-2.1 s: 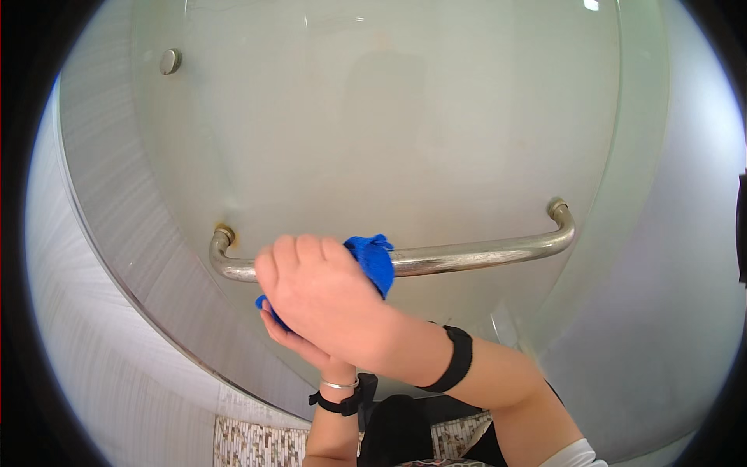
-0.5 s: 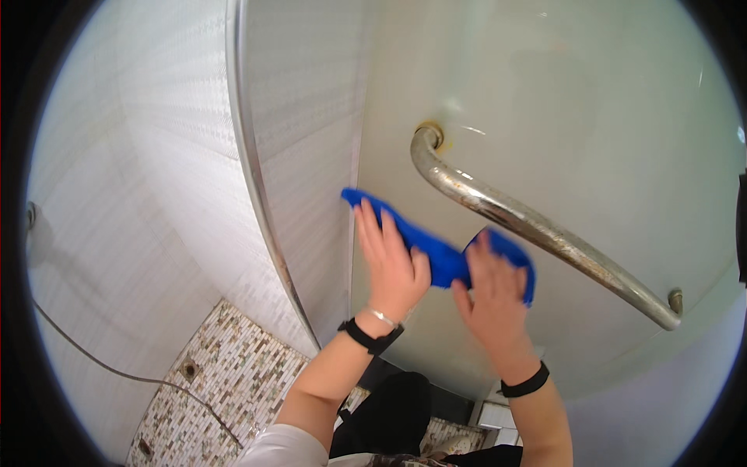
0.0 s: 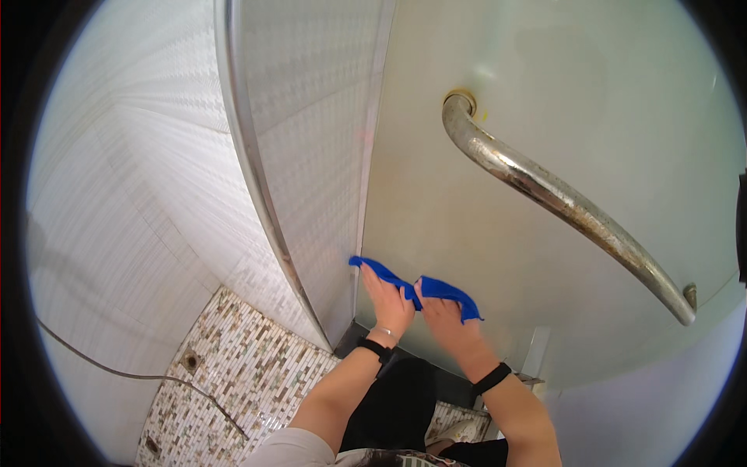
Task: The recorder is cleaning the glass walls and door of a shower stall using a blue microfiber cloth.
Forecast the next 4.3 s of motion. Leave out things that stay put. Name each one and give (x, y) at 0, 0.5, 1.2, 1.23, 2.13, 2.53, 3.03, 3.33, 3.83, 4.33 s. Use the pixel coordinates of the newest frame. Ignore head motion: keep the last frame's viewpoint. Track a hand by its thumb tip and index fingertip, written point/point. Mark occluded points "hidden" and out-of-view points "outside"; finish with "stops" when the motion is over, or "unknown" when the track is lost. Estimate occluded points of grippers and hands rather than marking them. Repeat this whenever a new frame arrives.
blue microfiber cloth: (418, 292) (414, 284) (442, 323) (445, 324) (550, 325) (530, 355) (513, 333) (465, 335) (466, 287) (425, 301)
left hand: (403, 290)/(375, 267) (395, 274)/(363, 251) (437, 323)/(416, 298) (440, 321)/(417, 295) (530, 331)/(516, 293) (519, 354)/(523, 332) (496, 338)/(492, 304) (461, 333)/(458, 311) (452, 278)/(424, 250) (414, 294)/(388, 267)
right hand: (429, 309)/(424, 287) (423, 312)/(426, 280) (452, 336)/(459, 320) (453, 339)/(460, 322) (553, 333)/(582, 319) (530, 355)/(553, 349) (512, 337)/(530, 323) (465, 347)/(476, 331) (466, 308)/(485, 285) (431, 322)/(441, 295)

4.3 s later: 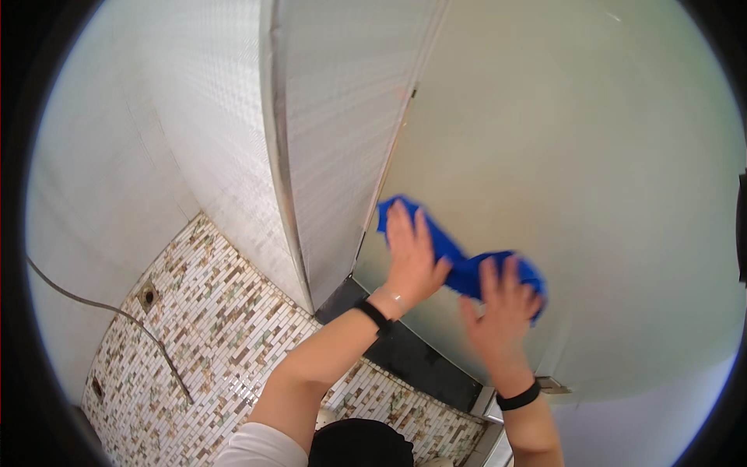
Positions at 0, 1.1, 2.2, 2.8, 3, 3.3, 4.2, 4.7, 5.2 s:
blue microfiber cloth: (461, 269) (448, 257) (476, 358) (501, 360) (495, 366) (523, 366) (534, 369) (547, 376) (550, 372)
left hand: (442, 259)/(415, 211) (442, 258)/(403, 218) (469, 363)/(480, 349) (496, 369)/(515, 358) (487, 377)/(504, 361) (504, 373)/(524, 343) (496, 380)/(516, 346) (498, 391)/(524, 359) (497, 386)/(524, 356)
right hand: (466, 301)/(488, 263) (469, 296)/(467, 267) (480, 378)/(478, 367) (483, 375)/(497, 363) (480, 380)/(492, 368) (520, 365)/(548, 359) (533, 380)/(560, 383) (554, 379)/(579, 384) (559, 373)/(586, 372)

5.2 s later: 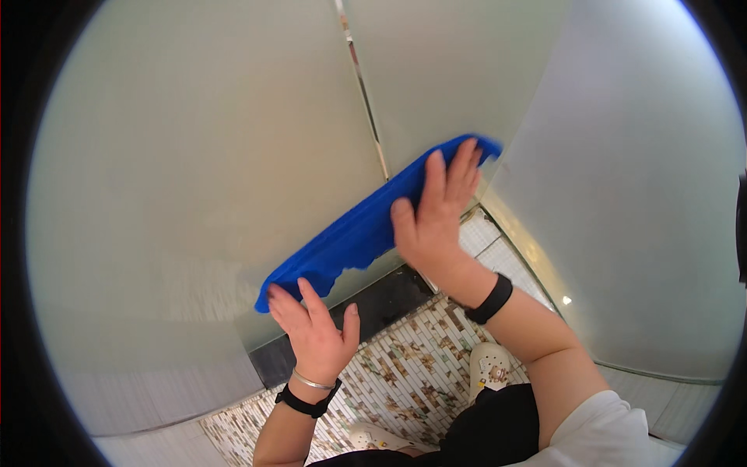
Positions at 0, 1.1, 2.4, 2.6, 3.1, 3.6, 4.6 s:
blue microfiber cloth: (368, 228) (384, 252) (277, 294) (277, 306) (262, 302) (207, 303) (180, 340)
left hand: (350, 308)/(299, 277) (377, 304)/(342, 266) (290, 317)/(230, 305) (282, 323)/(223, 314) (279, 324)/(229, 306) (233, 331)/(172, 340) (179, 337)/(161, 356)
right hand: (384, 208)/(411, 158) (397, 249)/(439, 202) (296, 310)/(265, 289) (307, 301)/(282, 277) (283, 307)/(249, 281) (211, 297)/(177, 279) (202, 343)/(170, 336)

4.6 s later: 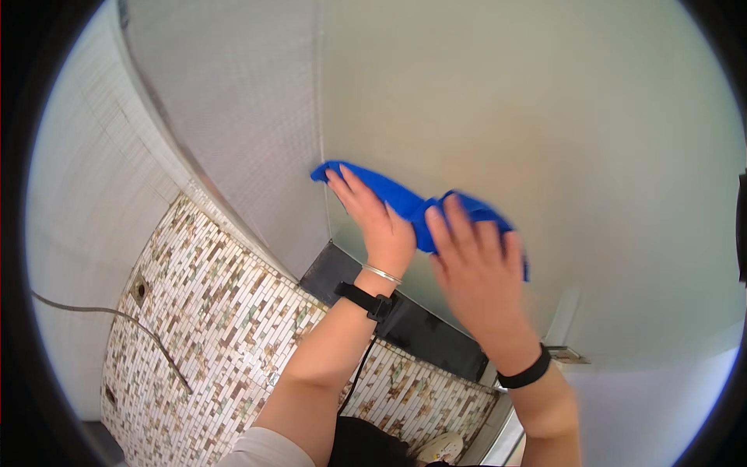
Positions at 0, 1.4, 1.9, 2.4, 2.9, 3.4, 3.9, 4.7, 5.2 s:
blue microfiber cloth: (420, 217) hidden (691, 385) hidden hidden hidden hidden (581, 464) (558, 391)

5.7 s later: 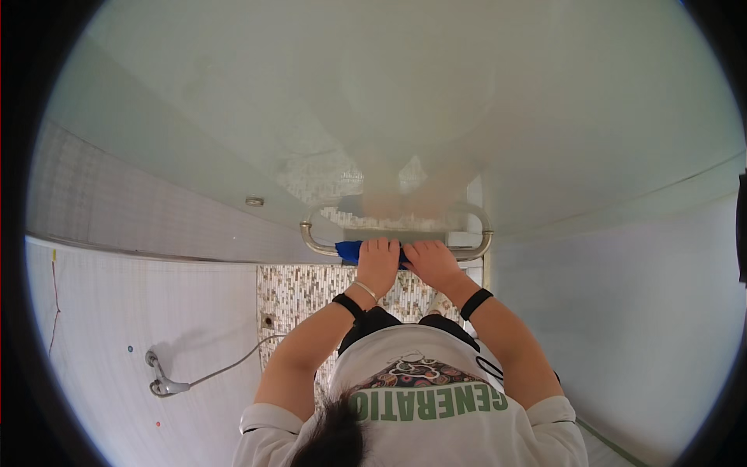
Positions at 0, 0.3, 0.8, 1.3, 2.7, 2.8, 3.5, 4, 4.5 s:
blue microfiber cloth: (391, 252) (438, 253) (433, 251) (414, 227) (350, 211) (351, 213) (315, 192) (310, 193) (297, 179)
left hand: (393, 257)/(393, 246) (442, 261)/(431, 240) (406, 255)/(400, 247) (380, 225)/(365, 223) (323, 204)/(292, 197) (326, 206)/(293, 197) (309, 194)/(265, 179) (284, 181)/(250, 181) (292, 167)/(241, 158)
right hand: (407, 267)/(408, 249) (458, 267)/(458, 249) (463, 254)/(464, 247) (451, 235)/(452, 225) (373, 225)/(358, 205) (373, 228)/(358, 210) (343, 233)/(331, 202) (337, 237)/(331, 203) (334, 236)/(329, 202)

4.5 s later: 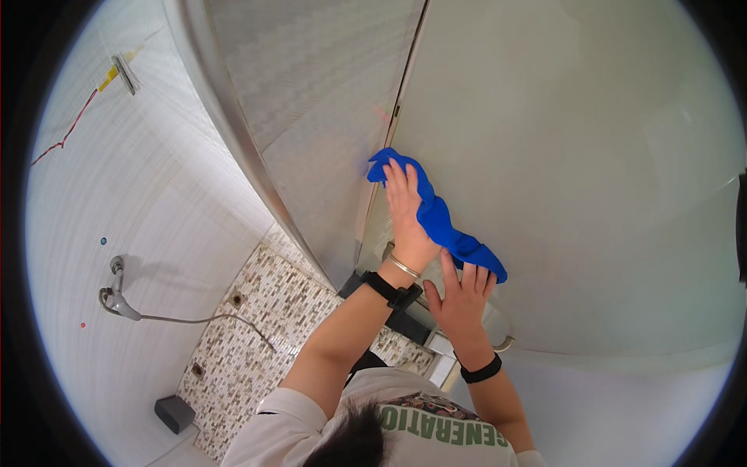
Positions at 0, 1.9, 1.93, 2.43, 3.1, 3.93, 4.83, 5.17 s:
blue microfiber cloth: (437, 219) (457, 248) (461, 244) (478, 246) (494, 190) (441, 222) (550, 243) (555, 245)
left hand: (437, 206)/(404, 167) (451, 254)/(432, 215) (454, 245)/(430, 205) (472, 243)/(456, 195) (487, 175)/(453, 113) (418, 220)/(392, 197) (549, 251)/(540, 201) (556, 246)/(553, 183)
right hand: (429, 283)/(448, 254) (455, 278)/(479, 256) (458, 278)/(482, 255) (471, 274)/(503, 257) (485, 229)/(517, 211) (444, 248)/(449, 227) (541, 265)/(558, 251) (553, 285)/(577, 267)

